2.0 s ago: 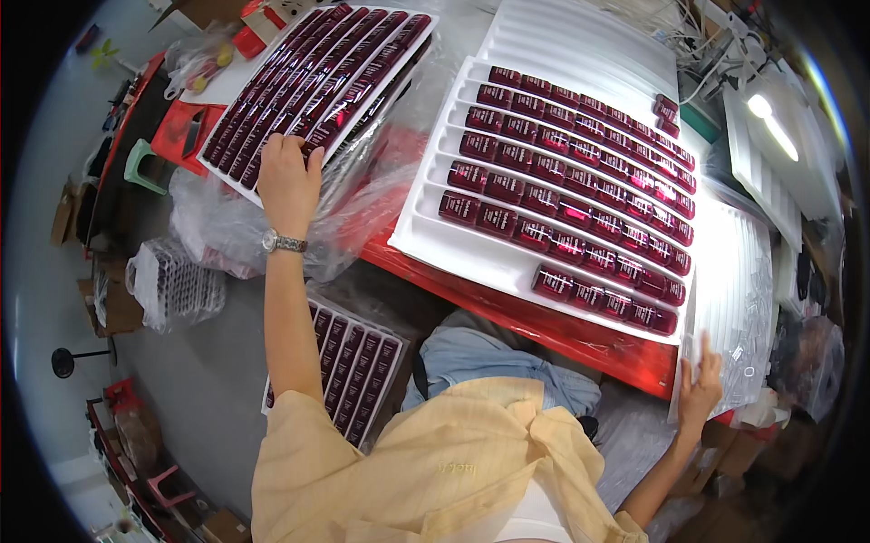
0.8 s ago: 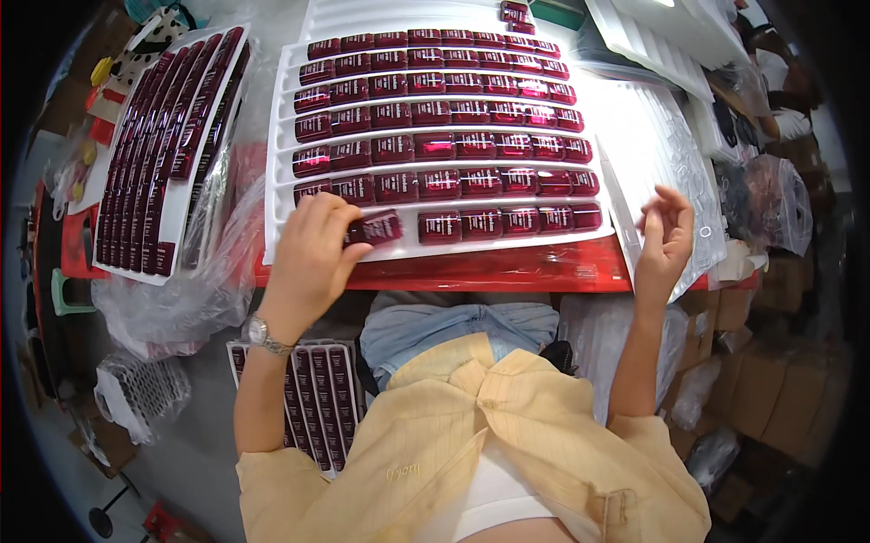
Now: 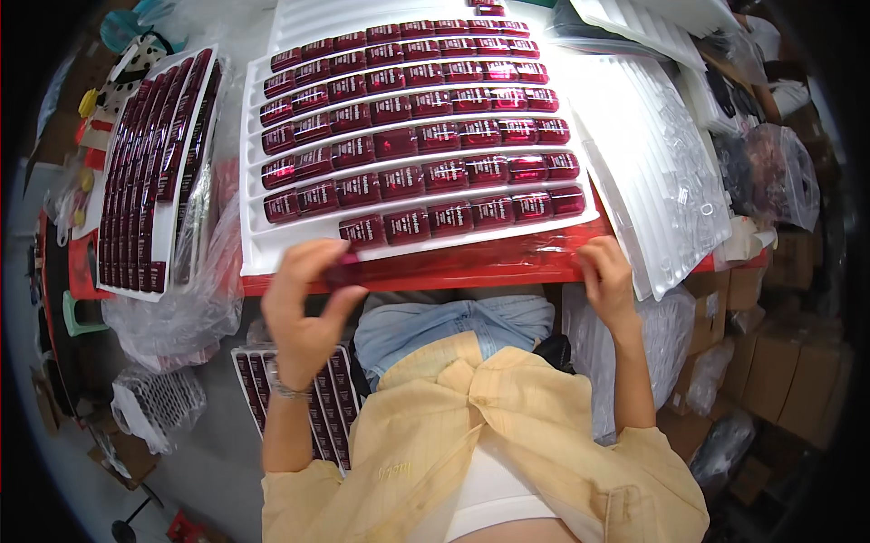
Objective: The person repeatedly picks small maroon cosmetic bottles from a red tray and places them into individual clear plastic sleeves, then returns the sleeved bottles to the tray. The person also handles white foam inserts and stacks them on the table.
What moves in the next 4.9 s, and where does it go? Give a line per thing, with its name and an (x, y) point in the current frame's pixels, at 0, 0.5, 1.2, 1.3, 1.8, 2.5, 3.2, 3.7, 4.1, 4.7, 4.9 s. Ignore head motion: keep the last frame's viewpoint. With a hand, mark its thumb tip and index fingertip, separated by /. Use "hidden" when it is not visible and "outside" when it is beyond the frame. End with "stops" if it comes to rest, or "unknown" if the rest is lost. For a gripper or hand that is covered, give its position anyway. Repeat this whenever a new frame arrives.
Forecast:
white ridged tray of maroon bottles: (147, 166) (147, 166) (147, 166) (147, 166) (147, 166) (147, 166) (171, 181) (168, 187) (163, 183) (143, 168) (194, 131)
small maroon bottle: (341, 270) (446, 308) (342, 241) (327, 243) stops
small maroon bottle: (158, 277) (158, 277) (158, 277) (158, 277) (150, 279) (264, 256) (286, 250) (299, 249) (290, 248) stops
left hand: (367, 289)/(340, 248) (463, 325)/(452, 283) (354, 260)/(350, 231) (338, 262)/(331, 231) (158, 256)/(139, 259) (298, 262)/(277, 245) (301, 275)/(281, 247) (311, 270)/(288, 239) (112, 300)/(115, 306) (68, 244)/(67, 242) (70, 173)/(71, 165)
right hand: (582, 257)/(585, 250) (573, 252)/(587, 248) (675, 196)/(686, 178) (663, 204)/(671, 190) (694, 176)/(695, 168) (457, 268)/(438, 250) (228, 53)/(249, 41) (212, 51)/(224, 54) (201, 52)/(217, 58) (203, 17)/(209, 26) outside

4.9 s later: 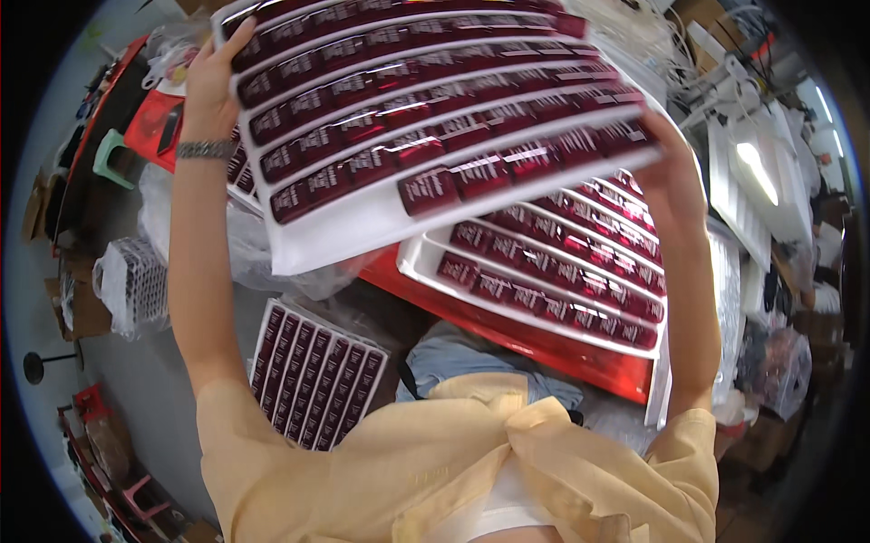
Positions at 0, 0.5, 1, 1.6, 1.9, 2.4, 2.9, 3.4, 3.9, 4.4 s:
white ridged tray of maroon bottles: (428, 109) (573, 204) (567, 221) stops
small maroon bottle: hidden (672, 309) (672, 309) (672, 309) (675, 310) (675, 332) (682, 295) (687, 287) (690, 263) (713, 249)
small maroon bottle: hidden (674, 282) (674, 282) (674, 282) (674, 282) (674, 282) (683, 283) (687, 289) (691, 265) (717, 248)
small maroon bottle: hidden (675, 255) (675, 255) (675, 255) (675, 255) (675, 255) (675, 255) (675, 255) (696, 248) (719, 241)
left hand: (248, 26)/(249, 20) (508, 77)/(496, 71) (468, 82)/(449, 55) (635, 343)/(647, 324) (659, 322)/(669, 301) (667, 344)/(674, 310) (664, 283)/(683, 268) (673, 318)/(677, 291) (667, 262)/(681, 249) (683, 247)/(712, 236)
right hand: (647, 111)/(627, 100) (677, 323)/(677, 314) (679, 363)/(683, 359) (658, 410)/(670, 407) (698, 393)/(701, 389) (673, 349)/(687, 332) (711, 337)/(716, 329) (723, 321)/(731, 319) (718, 315)/(724, 312) (701, 259)/(711, 256)

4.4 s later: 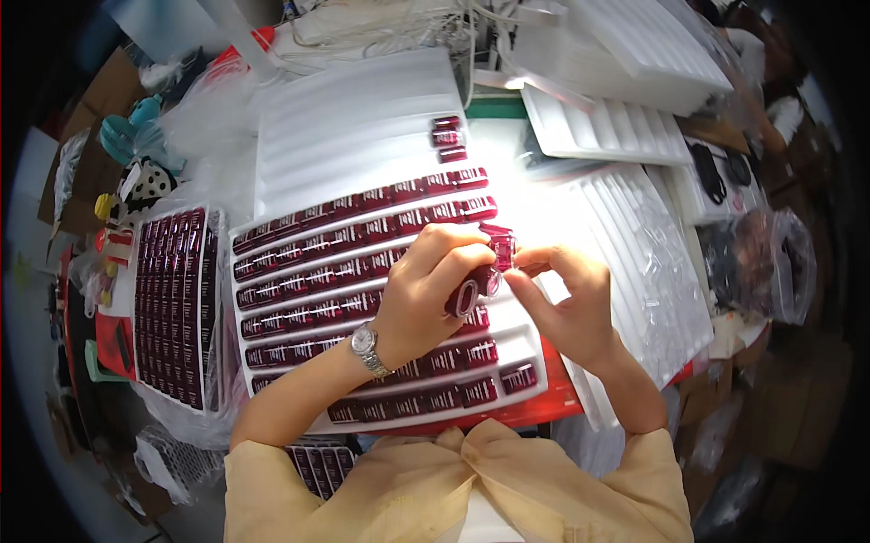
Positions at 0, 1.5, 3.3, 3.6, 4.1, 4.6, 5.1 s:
small maroon bottle: (462, 297) hidden (428, 104) stops
small maroon bottle: (485, 278) hidden (439, 86) stops
small maroon bottle: (499, 254) hidden (432, 73) stops
small maroon bottle: (498, 236) (498, 236) (486, 305) (485, 213) (488, 232) (458, 127) (443, 81)
small maroon bottle: (478, 208) (478, 208) (478, 208) (494, 212) (521, 220) (416, 56) (428, 58)
left hand: (473, 278)/(489, 251) (468, 106)/(465, 69) (500, 309)/(498, 287) (480, 219)/(477, 197) (526, 243)/(509, 212) (422, 64)/(412, 55) (454, 100)/(444, 83)
right hand: (508, 276)/(519, 264) (565, 254)/(565, 260) (529, 296)/(528, 261) (632, 217)/(639, 208) (529, 232)/(545, 198) (560, 256)/(554, 254) (561, 257)/(556, 253)

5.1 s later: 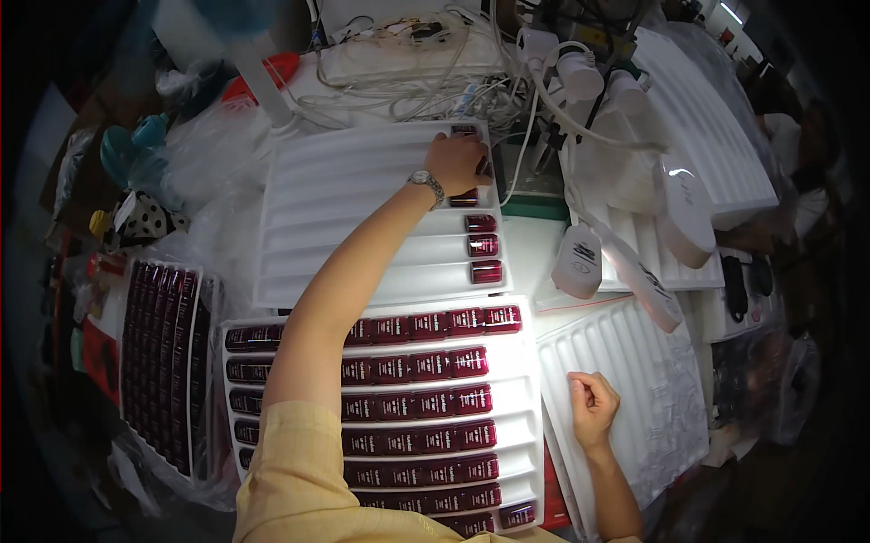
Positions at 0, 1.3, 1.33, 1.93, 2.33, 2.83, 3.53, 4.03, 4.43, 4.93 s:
small maroon bottle: (483, 166) (450, 147) stops
small maroon bottle: (502, 318) (501, 308) (505, 312) (500, 317) (507, 314) (507, 314) (570, 385) (508, 324) (514, 391) (514, 391)
small maroon bottle: (466, 322) hidden hidden (483, 343) (322, 524) (311, 520) stops
small maroon bottle: (469, 361) (469, 361) (469, 361) (469, 361) (469, 361) (469, 361) (469, 361) (469, 361) (474, 359) (512, 425)
small clear plastic sleeve: hidden hidden hidden hidden hidden (666, 354) (596, 363) hidden hidden hidden
left hand: (490, 186)/(480, 162) (507, 331)/(508, 299) (515, 337)/(516, 302) (507, 363)/(493, 315) (322, 530)/(321, 512) (428, 460)/(412, 427) (561, 396)/(560, 361) (504, 314)/(491, 286) (480, 359)/(477, 334) (503, 423)/(512, 393)
right hand: (577, 382)/(574, 377) (624, 314)/(628, 300) (614, 318)/(615, 304) (620, 354)/(648, 310) (659, 349)/(667, 335) (662, 356)/(671, 348) (571, 374)/(592, 340) (648, 320)/(657, 307) (632, 316)/(641, 311) (551, 384)/(538, 358)

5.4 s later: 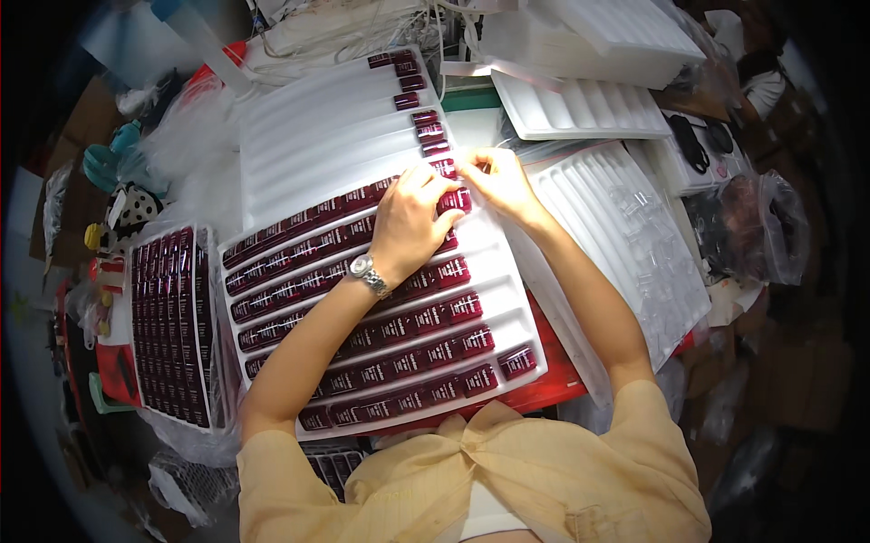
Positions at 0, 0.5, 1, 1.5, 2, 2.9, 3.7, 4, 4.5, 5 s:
small maroon bottle: (443, 240) (439, 240) (481, 250) (465, 228) stops
small maroon bottle: (451, 271) (451, 271) (450, 270) (448, 269) (479, 265) stops
small maroon bottle: hidden hidden hidden hidden hidden hidden (472, 307) (422, 282) (395, 307) (424, 283)
left hand: (458, 213)/(452, 187) (441, 250)/(433, 227) (468, 267)/(465, 238) (460, 279)/(453, 250) (480, 288)/(472, 254) (457, 288)/(451, 254) (485, 316)/(462, 271) (428, 288)/(418, 258) (405, 322)/(394, 286) (435, 295)/(432, 267)
right hand: (460, 166)/(466, 168) (602, 186)/(601, 175) (529, 212)/(518, 204) (602, 153)/(608, 141) (553, 204)/(549, 198) (529, 221)/(536, 201) (486, 285)/(476, 269) (536, 262)/(537, 237) (438, 313)/(428, 289) (606, 204)/(611, 179)

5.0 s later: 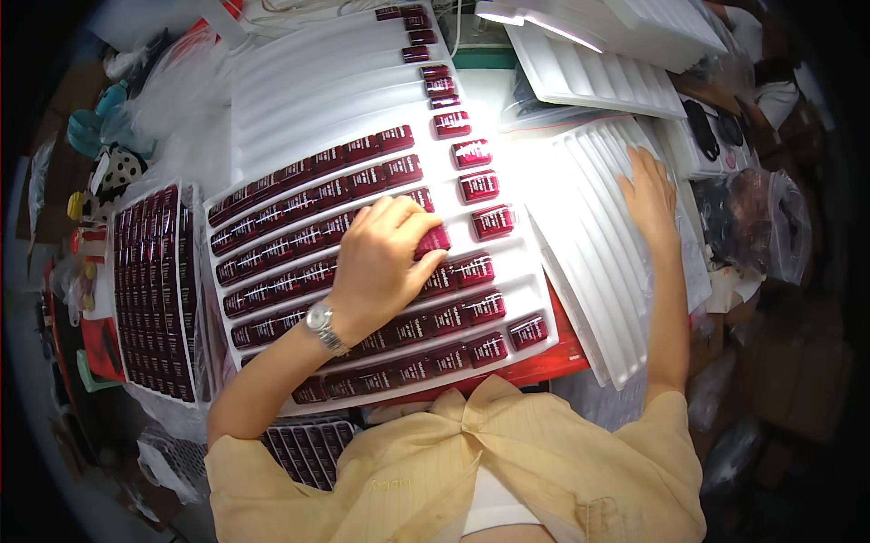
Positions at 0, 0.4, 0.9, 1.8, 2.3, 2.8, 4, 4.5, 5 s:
small maroon bottle: (432, 242) (455, 233) stops
small maroon bottle: (417, 201) (413, 205) (473, 232) (451, 207) (443, 198) stops
small maroon bottle: (402, 170) (402, 170) (402, 170) (464, 187) (428, 162) hidden hidden (426, 164) (426, 164)
small maroon bottle: (394, 138) (394, 138) (394, 138) (394, 138) (434, 165) (473, 194) (415, 130) stops
small maroon bottle: (360, 149) (360, 149) (360, 149) (360, 149) (360, 149) (360, 149) (461, 177) (384, 142) (382, 142)
small maroon bottle: (366, 181) (366, 181) (366, 181) (366, 181) (366, 181) (366, 181) (366, 181) (366, 181) (392, 192)
left hand: (442, 255)/(441, 224) (424, 220)/(417, 179) (473, 243)/(463, 212) (459, 209)/(446, 173) (427, 165)/(423, 140) (470, 215)/(466, 175) (461, 197)/(445, 162) (391, 149)/(377, 132) (396, 211)/(388, 177)
right hand: (619, 177)/(624, 153) (598, 167)/(593, 150) (494, 244)/(484, 199) (508, 154)/(511, 144) (618, 186)/(627, 177) (485, 171)/(492, 168) (478, 212)/(485, 163) (645, 190)/(649, 179) (505, 168)/(493, 145)

